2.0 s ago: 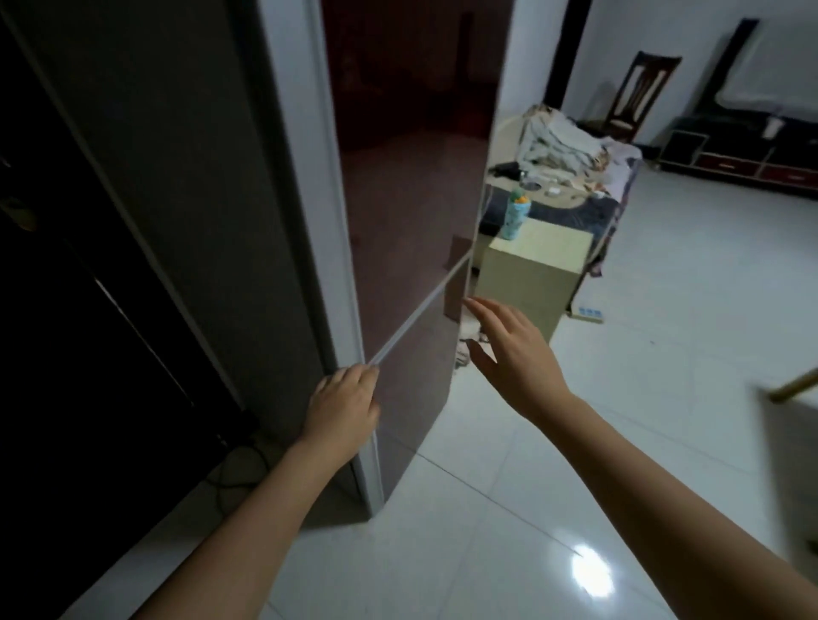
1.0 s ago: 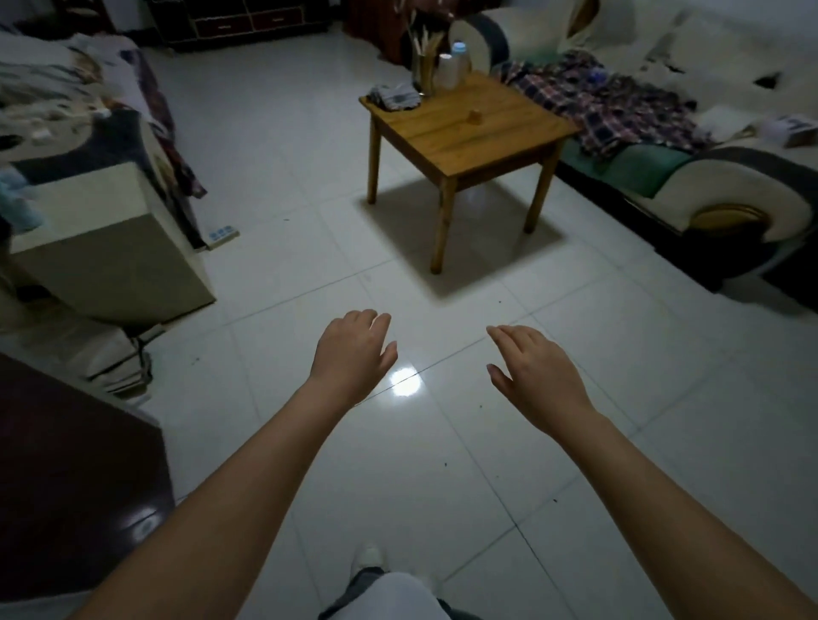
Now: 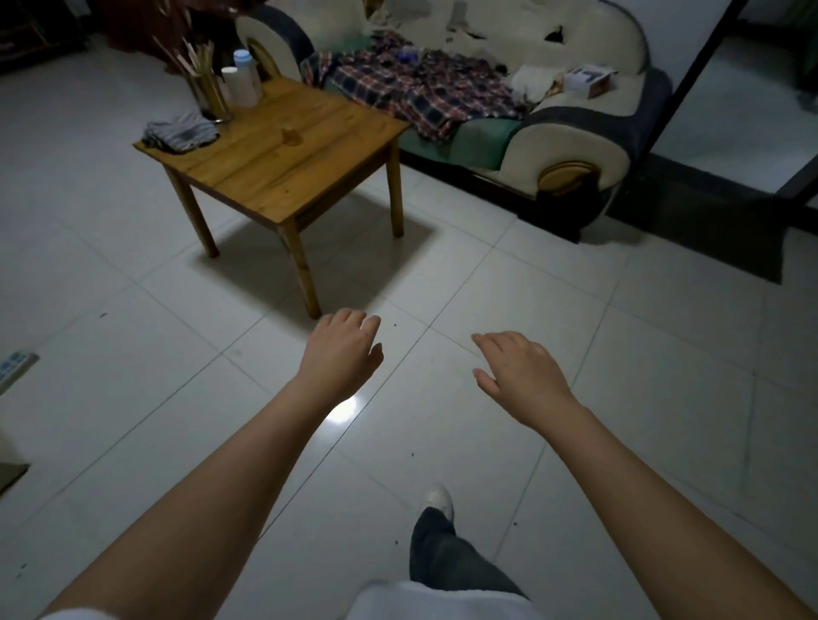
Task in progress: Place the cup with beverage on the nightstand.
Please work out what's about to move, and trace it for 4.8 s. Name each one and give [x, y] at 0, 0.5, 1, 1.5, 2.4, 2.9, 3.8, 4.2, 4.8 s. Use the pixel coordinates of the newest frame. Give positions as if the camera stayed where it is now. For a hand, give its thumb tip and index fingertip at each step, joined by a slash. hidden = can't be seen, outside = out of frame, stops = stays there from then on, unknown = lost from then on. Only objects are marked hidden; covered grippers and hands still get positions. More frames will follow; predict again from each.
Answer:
clear plastic cup with amber drink: [290, 132] [290, 132] [290, 132] [290, 132] [290, 132] [290, 132] [285, 104] [275, 59] [243, 57]
left hand: [378, 345]/[372, 325] [399, 205]/[390, 186] [369, 117]/[362, 108] [322, 83]/[313, 83] [279, 94]/[265, 92] [289, 147]/[277, 142] [285, 131]/[275, 133] [267, 85]/[276, 86] [235, 82]/[247, 84]
right hand: [474, 362]/[474, 327] [475, 206]/[473, 182] [427, 116]/[426, 100] [379, 76]/[376, 65] [314, 81]/[306, 74] [299, 133]/[291, 118] [284, 107]/[279, 89] [277, 63]/[267, 42] [254, 59]/[231, 40]

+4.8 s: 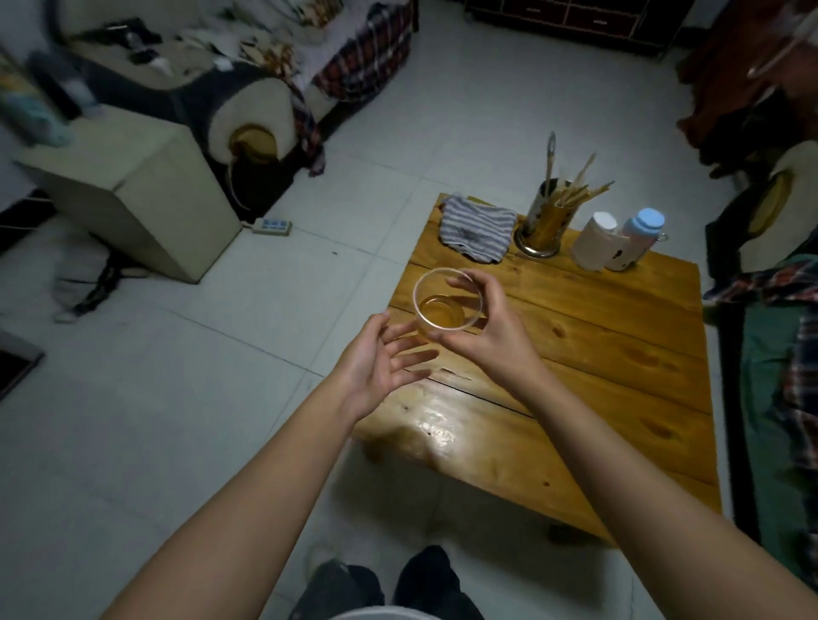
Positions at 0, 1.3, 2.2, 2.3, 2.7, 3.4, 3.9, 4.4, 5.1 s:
clear plastic cup with amber drink: [447, 303] outside outside outside outside outside [53, 78] [93, 119] [95, 129]
left hand: [391, 315]/[423, 325] outside outside outside outside outside [39, 90]/[60, 100] [86, 134]/[94, 133] [93, 148]/[100, 144]
right hand: [426, 335]/[456, 271] outside outside outside outside outside [46, 88]/[63, 71] [87, 127]/[105, 113] [91, 139]/[111, 121]

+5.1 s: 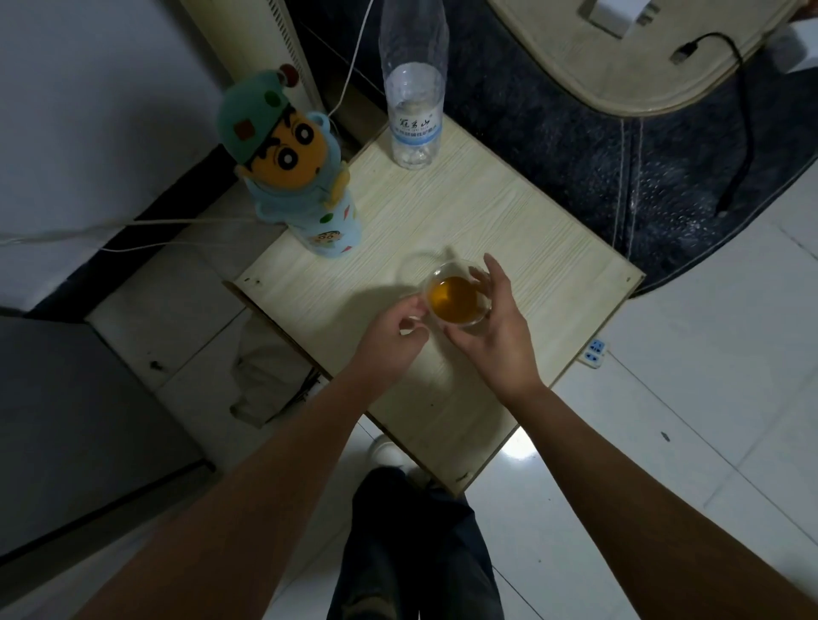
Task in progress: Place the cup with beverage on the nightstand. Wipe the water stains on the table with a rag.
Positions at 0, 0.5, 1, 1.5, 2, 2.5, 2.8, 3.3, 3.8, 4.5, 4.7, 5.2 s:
left hand: [424, 327]/[435, 305] [391, 313]/[394, 266] [582, 316]/[582, 192] unknown
right hand: [435, 322]/[487, 253] [522, 321]/[541, 249] outside unknown

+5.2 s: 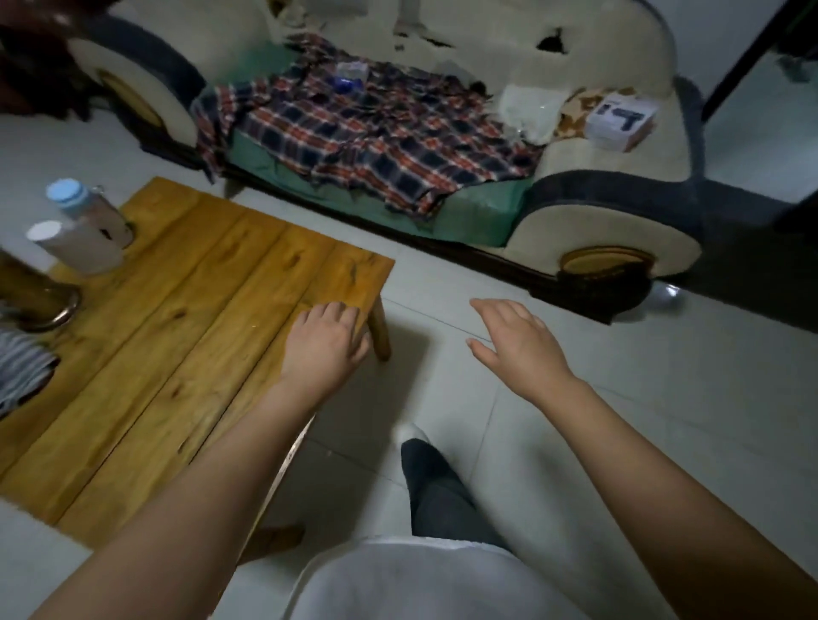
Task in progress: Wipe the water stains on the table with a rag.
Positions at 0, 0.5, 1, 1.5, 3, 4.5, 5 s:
blue and white striped rag: [20, 367] [20, 367] [20, 367] [20, 367] outside [224, 274] [229, 276]
left hand: [366, 335]/[351, 316] [250, 289]/[225, 285] [141, 373]/[109, 379] [26, 424]/outside [98, 419]/[68, 418] [227, 355]/[204, 355] [228, 358]/[207, 357]
right hand: [468, 334]/[472, 292] [327, 243]/[312, 214] [210, 289]/[184, 271] [71, 339]/[47, 324] outside [232, 281]/[207, 261] [237, 283]/[216, 273]

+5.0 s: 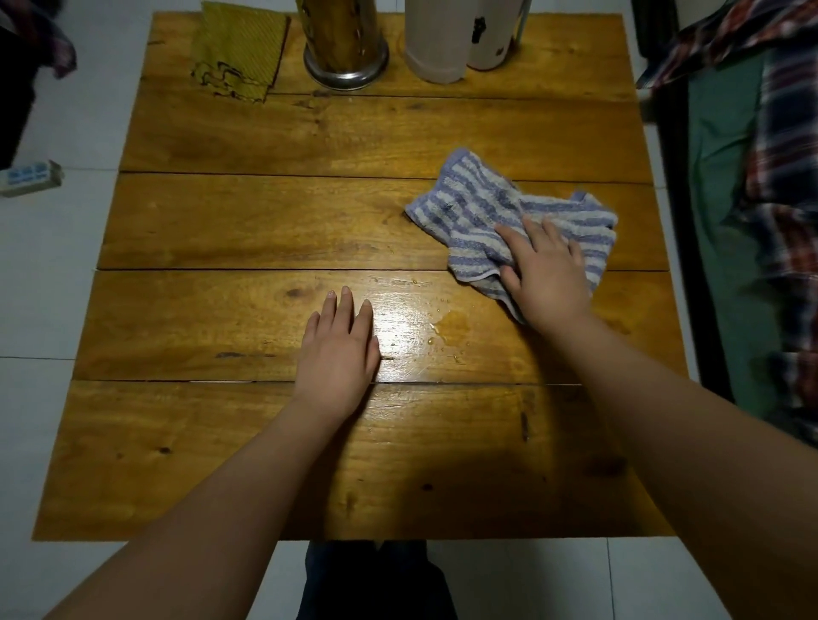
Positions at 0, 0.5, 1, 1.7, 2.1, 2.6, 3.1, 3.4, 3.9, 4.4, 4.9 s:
blue and white striped rag: [509, 235] [514, 307] [459, 314] [464, 306] [436, 321] [379, 342] [425, 332] [351, 339] [456, 303] [420, 344] [487, 272]
left hand: [372, 334]/[363, 298] [367, 337]/[363, 295] [337, 334]/[330, 292] [318, 334]/[320, 295] [295, 340]/[298, 299] [281, 349]/[281, 306] [278, 352]/[274, 306] [273, 349]/[267, 306] [282, 335]/[281, 293] [290, 333]/[290, 295] [312, 298]/[314, 267]
right hand: [501, 262]/[501, 221] [501, 334]/[520, 288] [430, 340]/[445, 290] [447, 324]/[467, 294] [432, 346]/[465, 303] [359, 372]/[390, 336] [415, 348]/[447, 304] [341, 370]/[363, 311] [446, 323]/[476, 303] [416, 372]/[448, 334] [477, 290]/[508, 266]

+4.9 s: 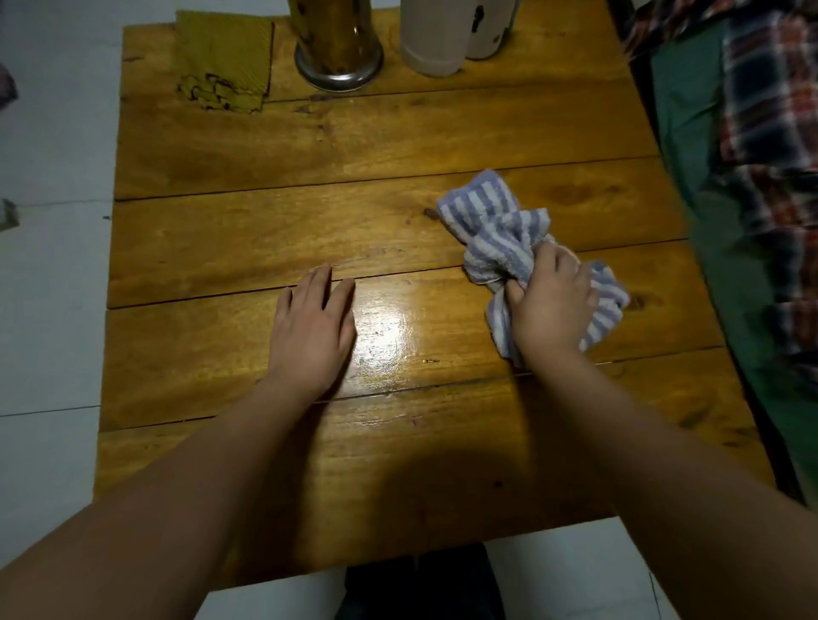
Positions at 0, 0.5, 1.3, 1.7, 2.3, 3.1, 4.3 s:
blue and white striped rag: [524, 261] [480, 301] [494, 363] [478, 346] [443, 361] [460, 343] [218, 106]
left hand: [349, 310]/[343, 278] [338, 326]/[325, 288] [324, 379]/[311, 335] [327, 373]/[317, 332] [389, 328]/[360, 293] [397, 291]/[387, 293] [121, 67]/[129, 72]
right hand: [513, 281]/[541, 252] [487, 325]/[500, 283] [507, 395]/[520, 348] [457, 378]/[477, 335] [524, 370]/[546, 354] [527, 318]/[535, 301] [271, 71]/[282, 44]

